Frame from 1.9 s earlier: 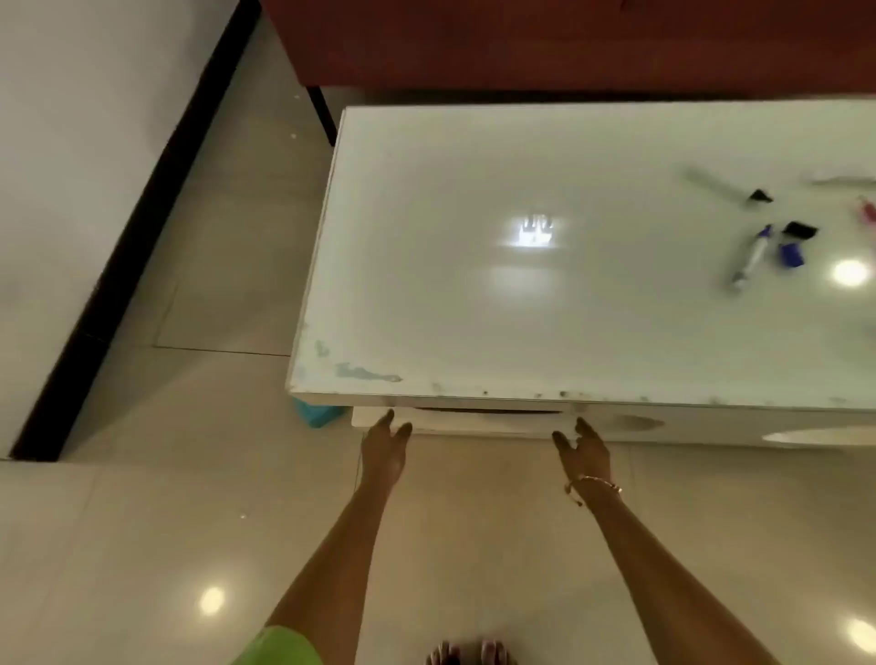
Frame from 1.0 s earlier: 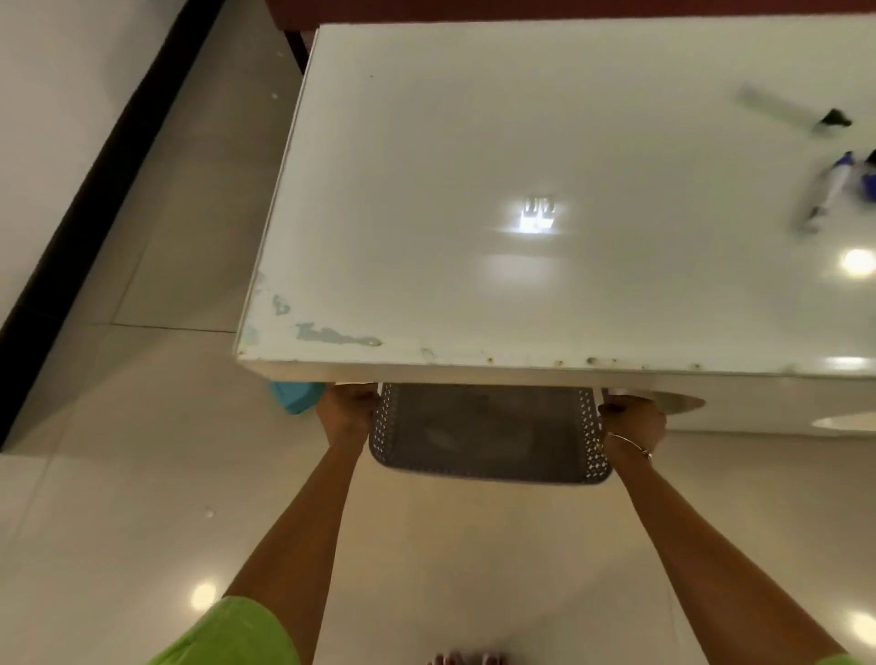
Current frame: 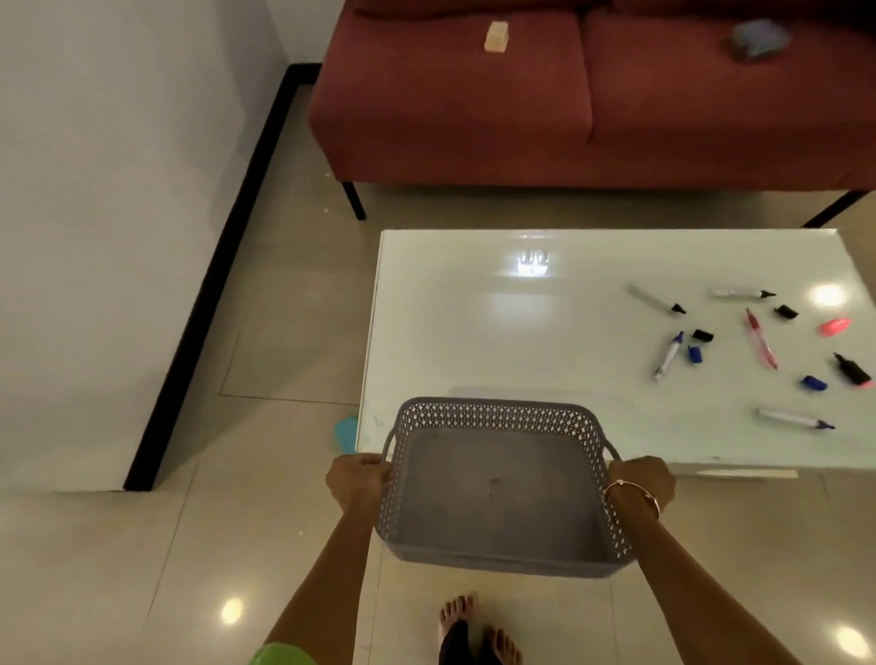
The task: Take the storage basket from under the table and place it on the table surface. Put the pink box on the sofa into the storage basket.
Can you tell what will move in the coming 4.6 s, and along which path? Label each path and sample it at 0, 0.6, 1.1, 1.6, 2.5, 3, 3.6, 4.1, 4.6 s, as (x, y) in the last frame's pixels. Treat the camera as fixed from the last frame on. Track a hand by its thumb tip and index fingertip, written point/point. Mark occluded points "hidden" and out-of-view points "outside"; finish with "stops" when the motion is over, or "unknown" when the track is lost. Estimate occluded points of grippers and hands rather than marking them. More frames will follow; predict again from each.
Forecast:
gray perforated storage basket: (500, 485) (486, 366) (486, 356) stops
small box with pink lid: (497, 37) (497, 37) (497, 37) (497, 37) (497, 37) (497, 37) (497, 37) (493, 31) outside
left hand: (394, 465)/(386, 461) (402, 367)/(396, 359) (415, 366)/(390, 338) (316, 341)/(289, 301) (244, 79)/(231, 38) outside outside (474, 10)/(476, 2) outside
right hand: (616, 467)/(623, 480) (579, 362)/(577, 365) (528, 359)/(563, 341) (339, 326)/(376, 291) (279, 81)/(324, 77) outside outside (478, 43)/(511, 33) outside

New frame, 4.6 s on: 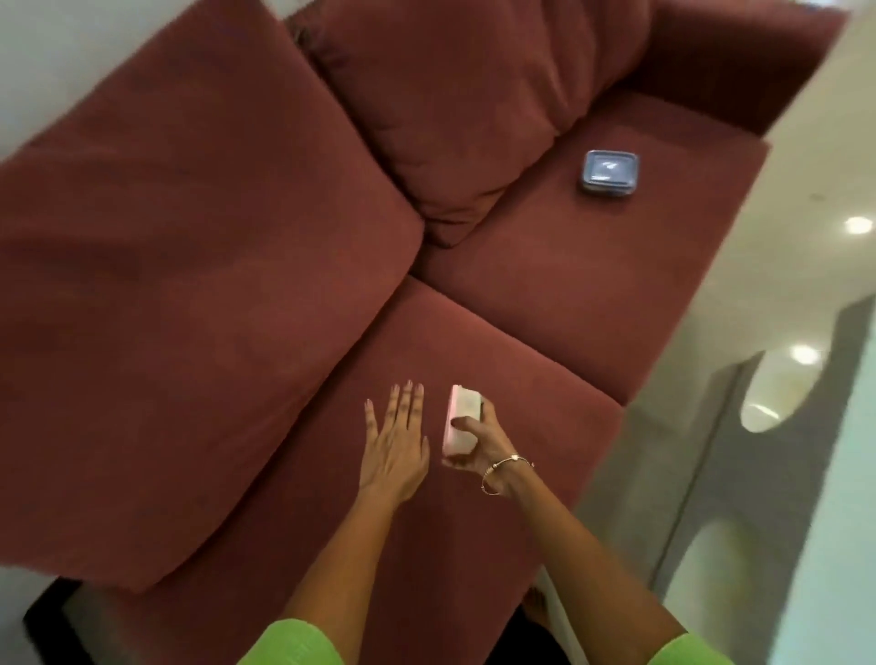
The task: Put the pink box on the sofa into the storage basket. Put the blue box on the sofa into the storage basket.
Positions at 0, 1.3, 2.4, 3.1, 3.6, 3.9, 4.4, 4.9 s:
small box with pink lid: (463, 421) outside outside stops
square blue box: (610, 171) (610, 171) (610, 171) (610, 171) (610, 171) (600, 173) (672, 183) outside
left hand: (424, 431)/(415, 382) outside outside (731, 249)/(716, 209) (610, 194)/(596, 164) (583, 172)/(567, 175) (643, 177)/(628, 171) outside
right hand: (448, 425)/(462, 396) outside outside (754, 264)/(777, 242) (643, 181)/(650, 186) (620, 178)/(623, 188) (702, 191)/(699, 198) outside

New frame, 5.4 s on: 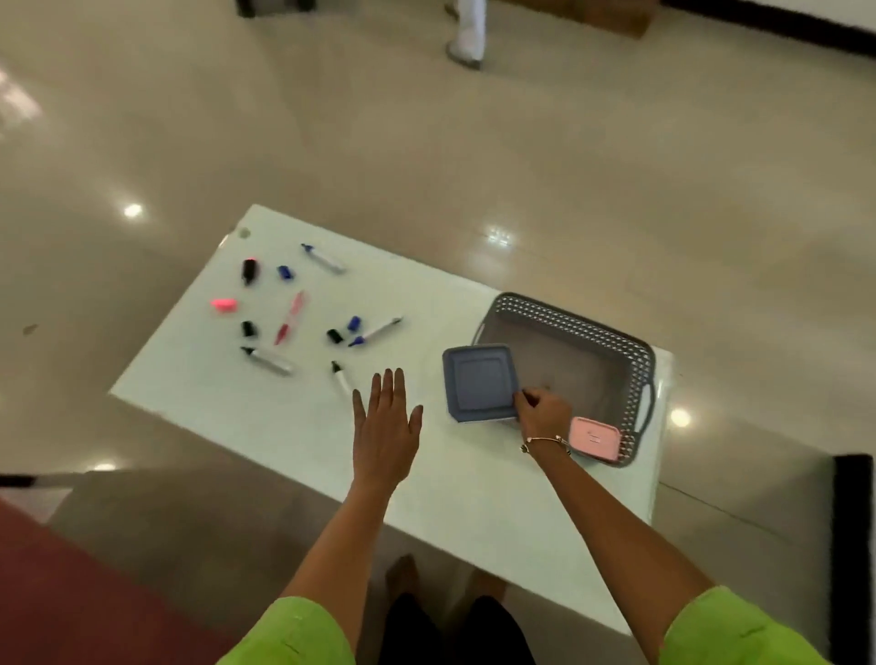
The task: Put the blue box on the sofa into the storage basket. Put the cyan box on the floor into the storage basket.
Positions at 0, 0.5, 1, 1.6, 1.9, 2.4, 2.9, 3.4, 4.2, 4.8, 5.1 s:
square blue box: (480, 383) (592, 386) (593, 385) (596, 391) (601, 384) stops
cyan box with white lid: hidden hidden hidden hidden (654, 427) (654, 427) (654, 427) (639, 424) (629, 425) (631, 425) (666, 424)
left hand: (417, 405)/(395, 372) (538, 380)/(521, 348) (535, 375)/(518, 345) (548, 379)/(530, 347) (601, 380)/(591, 339) (753, 406)/(720, 366) (716, 451)/(691, 428) (648, 433)/(637, 411) (630, 436)/(614, 418) (625, 450)/(617, 420) (648, 444)/(641, 413)
right hand: (516, 394)/(515, 402) (621, 408)/(617, 414) (628, 403)/(630, 406) (634, 401)/(634, 407) (609, 395)/(621, 368) (767, 412)/(756, 385) (724, 435)/(722, 433) (635, 427)/(647, 432) (625, 427)/(640, 425) (627, 422)/(630, 429) (662, 423)/(671, 423)

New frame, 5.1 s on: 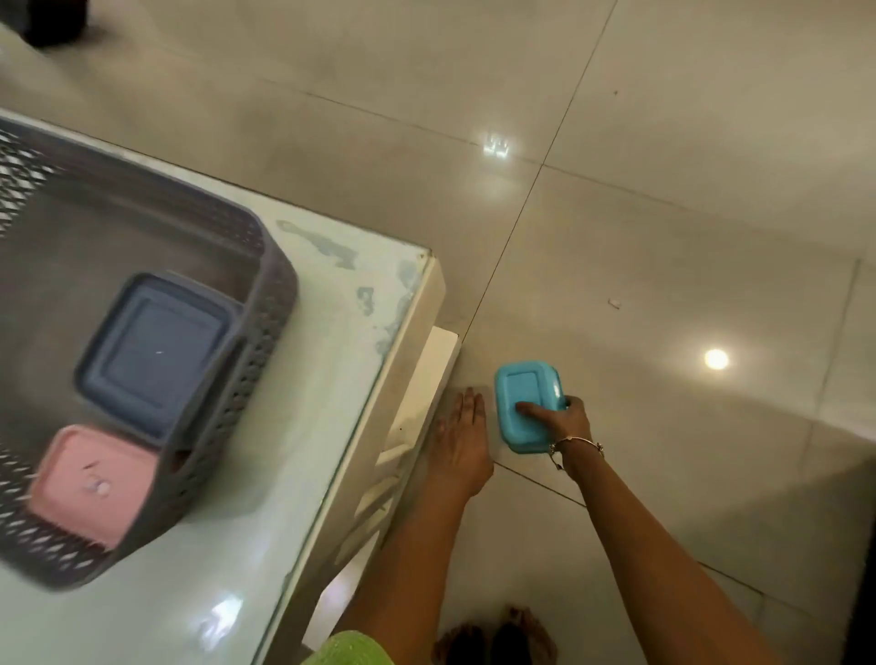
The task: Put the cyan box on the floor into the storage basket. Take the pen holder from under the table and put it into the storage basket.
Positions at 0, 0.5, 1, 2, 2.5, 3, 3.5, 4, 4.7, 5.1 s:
cyan box with white lid: (530, 406) (492, 250) outside (25, 379) outside outside stops
left hand: (479, 444)/(476, 386) (343, 413)/(339, 270) outside outside outside outside outside outside outside unknown
right hand: (514, 405)/(550, 401) (476, 309)/(563, 210) outside (31, 396)/(30, 405) outside outside outside outside outside outside

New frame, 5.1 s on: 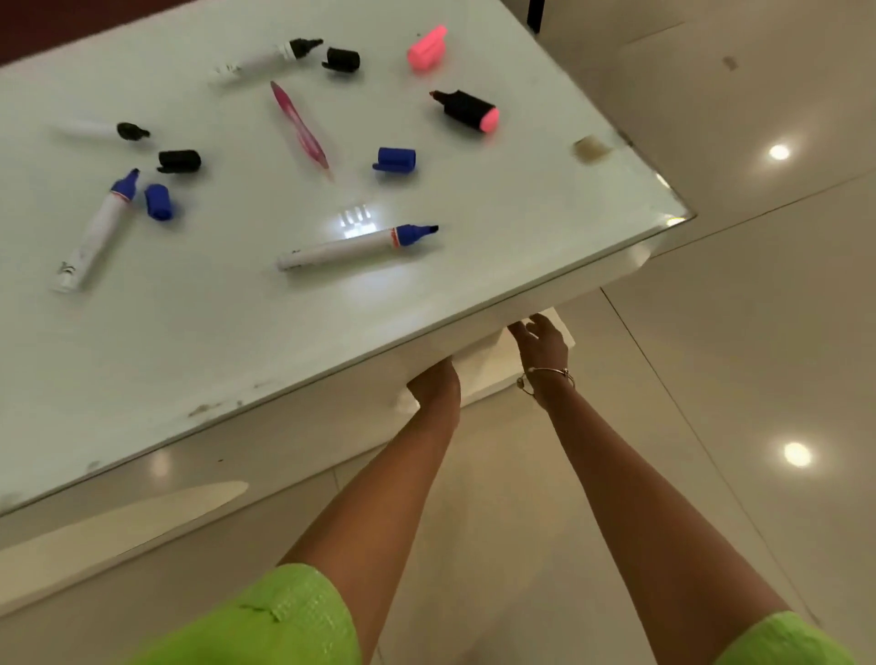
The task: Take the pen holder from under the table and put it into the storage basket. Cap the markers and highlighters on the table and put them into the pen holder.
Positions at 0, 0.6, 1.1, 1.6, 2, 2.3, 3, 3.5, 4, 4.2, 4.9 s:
brown compartment pen holder: hidden (493, 377) (501, 486) outside outside outside outside outside stops
white marker with blue tip: (99, 230) (99, 230) (99, 230) (99, 230) (99, 230) (99, 230) (99, 230) (99, 230) (99, 230) (116, 216) (4, 221)
blue marker cap: (159, 202) (159, 202) (159, 202) (159, 202) (159, 202) (159, 202) (159, 202) (159, 202) (159, 202) (163, 202) (22, 155)
right hand: (505, 317)/(521, 316) (517, 375)/(524, 377) (587, 620)/outside unknown

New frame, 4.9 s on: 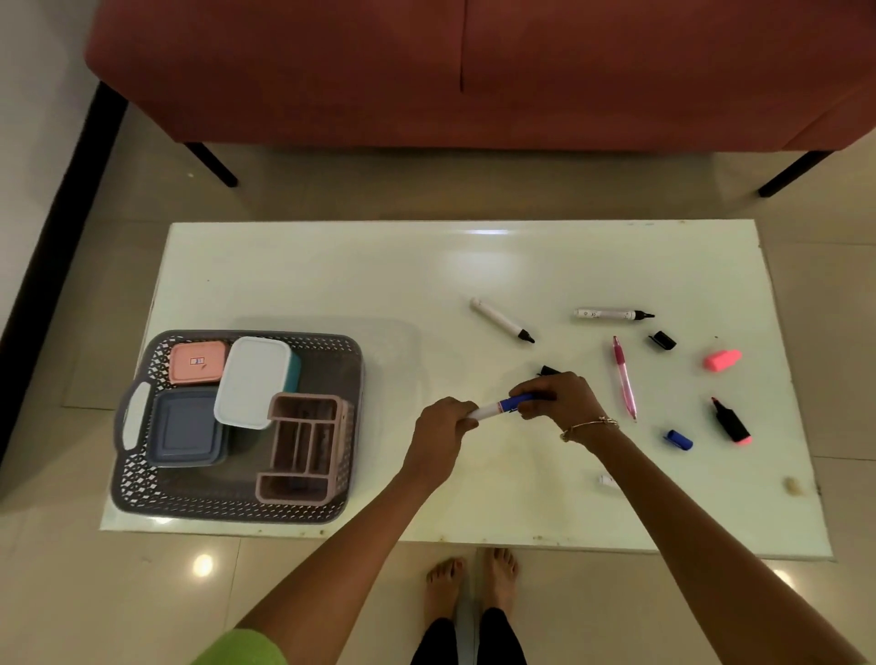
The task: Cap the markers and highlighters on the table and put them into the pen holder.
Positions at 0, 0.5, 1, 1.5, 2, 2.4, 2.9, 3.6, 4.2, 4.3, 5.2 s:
white marker with blue tip: (486, 411) (450, 408) (330, 403) stops
blue marker cap: (520, 400) (470, 395) (339, 384) (331, 394) (325, 404) stops
white marker with black tip: (502, 319) (502, 319) (502, 319) (502, 319) (502, 319) (504, 333) (471, 350) (301, 392) (320, 413) stops
black marker cap: (549, 372) (549, 372) (549, 372) (549, 372) (549, 372) (558, 357) (510, 355) (319, 375) (314, 415) stops
left hand: (471, 416)/(474, 415) (440, 424)/(437, 416) (282, 431)/(276, 386) (322, 409)/(327, 378) (492, 359)/(512, 327) (482, 342)/(506, 331) (462, 361)/(478, 359) (241, 407)/(243, 360) (408, 355)/(431, 316) (475, 349)/(497, 319) (586, 329)/(605, 323)
right hand: (525, 411)/(516, 397) (482, 398)/(466, 402) (337, 388)/(330, 376) (365, 394)/(342, 380) (546, 386)/(559, 364) (548, 362)/(548, 355) (513, 361)/(509, 357) (317, 388)/(307, 374) (476, 356)/(457, 346) (570, 345)/(559, 333) (665, 335)/(666, 326)

